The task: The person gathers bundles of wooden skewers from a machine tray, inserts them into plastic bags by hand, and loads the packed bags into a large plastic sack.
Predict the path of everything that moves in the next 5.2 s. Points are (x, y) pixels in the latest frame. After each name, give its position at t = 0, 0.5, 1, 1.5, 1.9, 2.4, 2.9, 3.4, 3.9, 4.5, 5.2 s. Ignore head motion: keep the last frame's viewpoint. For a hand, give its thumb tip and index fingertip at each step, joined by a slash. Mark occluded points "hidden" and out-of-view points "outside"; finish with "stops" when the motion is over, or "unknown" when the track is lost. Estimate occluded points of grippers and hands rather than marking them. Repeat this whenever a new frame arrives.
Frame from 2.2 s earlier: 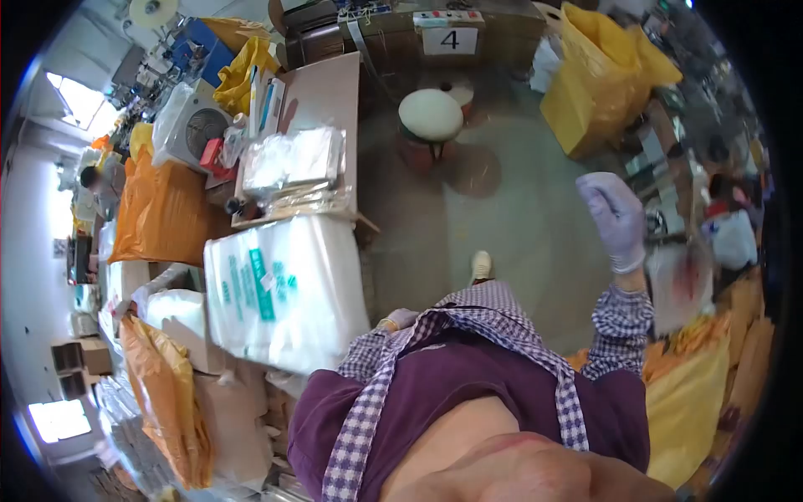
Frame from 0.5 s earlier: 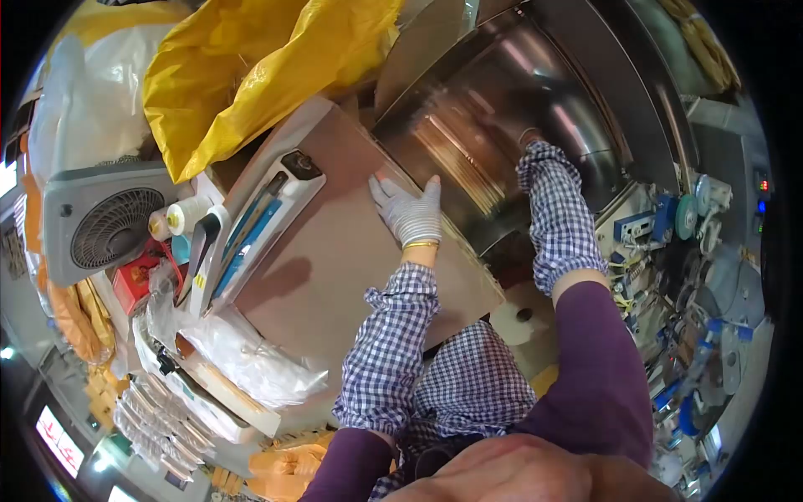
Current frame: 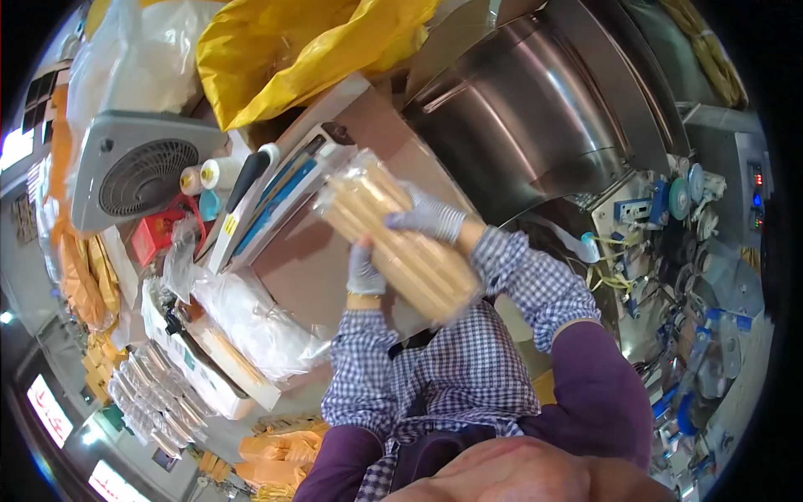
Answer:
bundle of wrapped wooden skewers: (391, 245) (336, 276) (344, 282) (341, 294) (349, 314) (320, 421) (374, 409) (378, 392) stops
bundle of wrapped wooden skewers: (412, 236) (374, 261) stops
clear plastic bag: hidden hidden hidden hidden hidden hidden hidden hidden (277, 343) (285, 355) (286, 379)
left hand: (366, 233)/(373, 214) (309, 294)/(293, 279) (314, 292)/(291, 280) (328, 305)/(306, 288) (314, 323)/(324, 300) (343, 443)/(297, 427) (360, 415)/(362, 386) (299, 369)/(287, 365) (311, 388)/(309, 392) (344, 377)/(324, 376) (330, 405)/(329, 397)
right hand: (387, 222)/(384, 192) (444, 88)/(447, 84) (451, 253)/(445, 244) (327, 309)/(341, 278) (322, 324)/(325, 289) (340, 439)/(313, 412) (346, 433)/(317, 408) (346, 396)/(343, 390) (353, 389)/(349, 384) (355, 394)/(350, 388) (333, 400)/(329, 393)

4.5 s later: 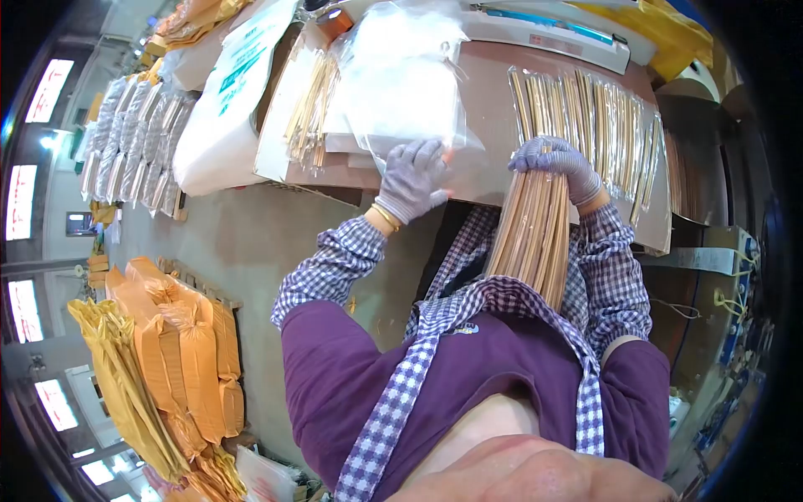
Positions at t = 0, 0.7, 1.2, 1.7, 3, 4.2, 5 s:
bundle of wrapped wooden skewers: (532, 228) (510, 232) (504, 233) (516, 234) (488, 129) (513, 108) (491, 118)
bundle of wrapped wooden skewers: (592, 129) (592, 129) (592, 129) (592, 129) (592, 129) (607, 125) (528, 238)
clear plastic bag: (408, 107) (422, 90) (420, 108) (424, 121) (483, 101) (513, 95) (492, 109)
left hand: (448, 194)/(448, 152) (468, 150)/(476, 143) (458, 165)/(461, 155) (407, 143)/(419, 146) (547, 118)/(533, 114) (608, 160)/(609, 104) (488, 164)/(480, 153)
right hand: (542, 161)/(528, 157) (481, 149)/(465, 152) (462, 152)/(455, 157) (493, 156)/(486, 161) (524, 162)/(529, 148) (605, 127)/(628, 77) (513, 164)/(501, 165)

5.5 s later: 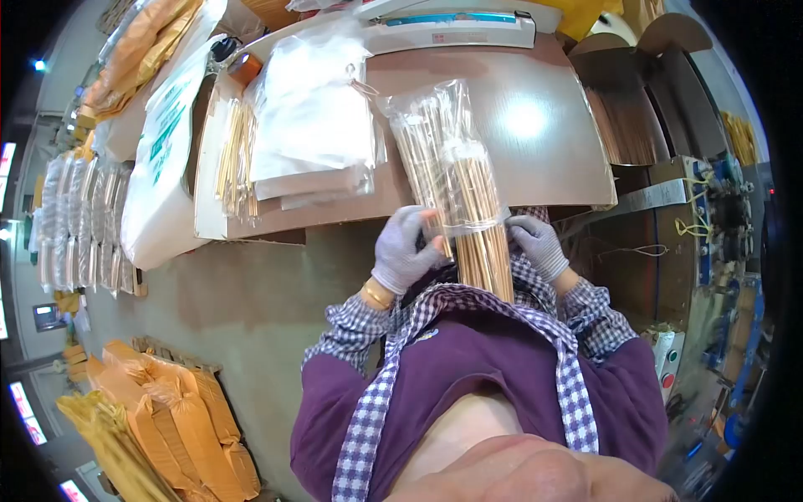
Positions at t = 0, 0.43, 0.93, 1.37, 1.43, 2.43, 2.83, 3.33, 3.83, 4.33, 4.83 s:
bundle of wrapped wooden skewers: (424, 169) (439, 206) hidden hidden hidden hidden hidden hidden hidden hidden hidden
clear plastic bag: (444, 163) (456, 200) (431, 56) (467, 40) (468, 85) (466, 94) (461, 82) (480, 72) (476, 80) stops
white heat sealer with lever arm: (439, 10) (439, 10) (439, 10) (439, 10) (439, 10) (439, 10) (439, 10) outside (433, 10) (434, 12) (445, 8)
left hand: (446, 238)/(442, 219) (457, 276)/(454, 282) outside outside (408, 13)/(407, 9) (468, 142)/(412, 75) (461, 99)/(432, 62) (457, 37)/(459, 36) (446, 38)/(447, 44) (274, 152)/(272, 150) (197, 233)/(182, 236)
right hand: (512, 226)/(507, 215) (507, 245)/(509, 238) (479, 3)/(483, 6) outside (533, 6)/(540, 2) (493, 13)/(491, 11) outside outside (513, 18)/outside (516, 15)/outside (528, 15)/outside

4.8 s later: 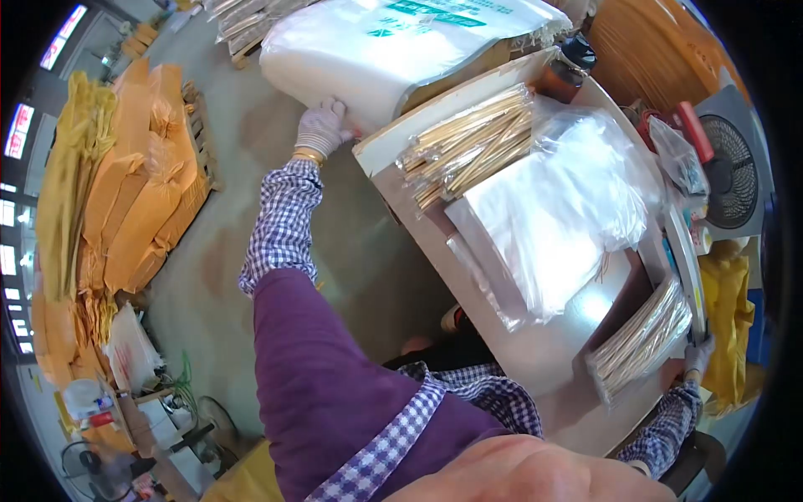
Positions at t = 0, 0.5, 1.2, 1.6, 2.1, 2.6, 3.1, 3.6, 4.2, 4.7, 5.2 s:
clear plastic bag: (641, 338) (641, 338) (641, 338) (641, 338) (641, 338) (641, 338) (641, 338) (641, 338) (626, 343) (583, 360) (499, 391)
white heat sealer with lever arm: (683, 257) (704, 268) stops
large plastic sack with green print: (401, 35) (399, 31) (415, 130) (434, 138) (439, 165) (456, 180) (471, 204) (457, 195) (503, 229) (499, 226) (505, 245)
left hand: (351, 129)/(336, 112) (315, 87)/(310, 80) (419, 272)/(419, 263) (341, 234)/(312, 192) (417, 339)/(390, 297) (348, 267)/(342, 236) (453, 346)/(447, 314) (392, 319)/(390, 305) (469, 328)/(509, 303) (541, 332)/(535, 312) (551, 356)/(560, 337)
right hand: (696, 345)/(714, 331) (726, 344)/(743, 325) (419, 321)/(426, 293) (480, 285)/(486, 281) (450, 320)/(454, 308) (532, 314)/(536, 311) (494, 346)/(491, 333) (486, 315)/(488, 304) (629, 360)/(651, 358) (588, 417)/(586, 392) (523, 456)/(532, 404)

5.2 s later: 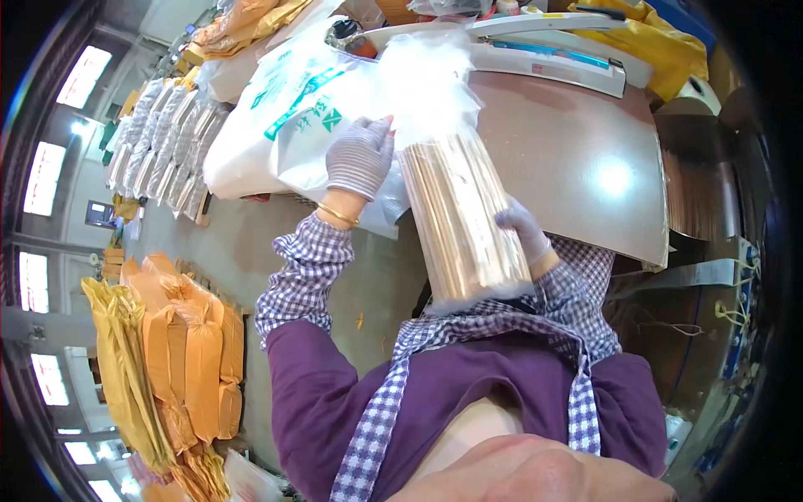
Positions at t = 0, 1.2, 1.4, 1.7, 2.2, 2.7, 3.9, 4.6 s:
clear plastic bag: (462, 216) (314, 148) (317, 193) hidden hidden hidden hidden hidden
large plastic sack with green print: (326, 125) (346, 192) (344, 226) (334, 254) (334, 225) hidden (347, 218) (347, 218)
bundle of wrapped wooden skewers: (693, 198) hidden hidden hidden hidden (689, 174) (606, 129) (521, 144)
bundle of wrapped wooden skewers: hidden hidden hidden hidden hidden hidden (611, 153) (584, 145)
left hand: (394, 133)/(392, 123) (462, 278)/(467, 265) (583, 274)/(578, 273) (463, 264)/(475, 249) (403, 232)/(425, 226) (664, 181)/(654, 158) (573, 114)/(564, 115) (519, 126)/(505, 127)
right hand: (501, 219)/(475, 190) (310, 114)/(301, 106) (326, 147)/(314, 143) (329, 250)/(323, 251) (554, 144)/(555, 120) (704, 187)/(723, 198) (595, 110)/(593, 109) (521, 121)/(550, 119)

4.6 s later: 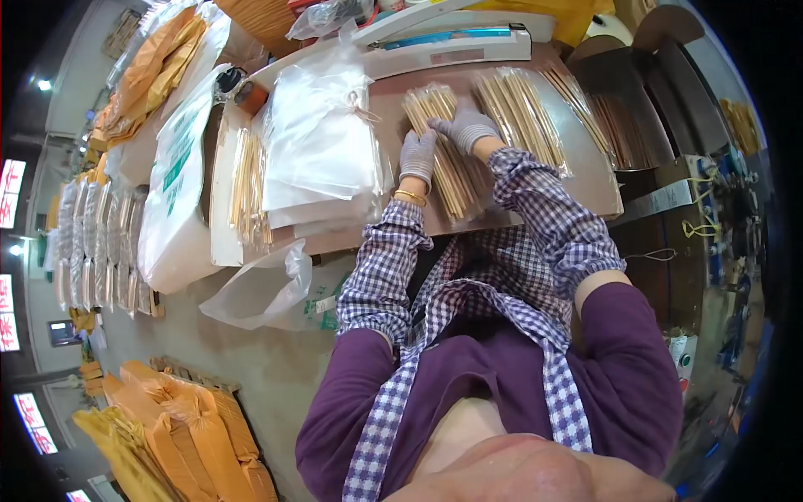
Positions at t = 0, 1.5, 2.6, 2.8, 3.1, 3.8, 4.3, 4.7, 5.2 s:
bundle of wrapped wooden skewers: (445, 157) (463, 249) (460, 255) (461, 255) (463, 255) (468, 255) (465, 262) (473, 286) (436, 245)
clear plastic bag: hidden hidden hidden (317, 173) (317, 173) (323, 166) (372, 197) (382, 204) (423, 225)
left hand: (434, 129)/(420, 132) (337, 168)/(322, 152) (295, 166)/(286, 158) (329, 178)/(315, 164) (287, 227)/(277, 233) (324, 167)/(329, 169) (358, 218)/(362, 210) (369, 183)/(369, 187) (468, 306)/(469, 296)
right hand: (435, 123)/(464, 110) (434, 196)/(423, 194) stops

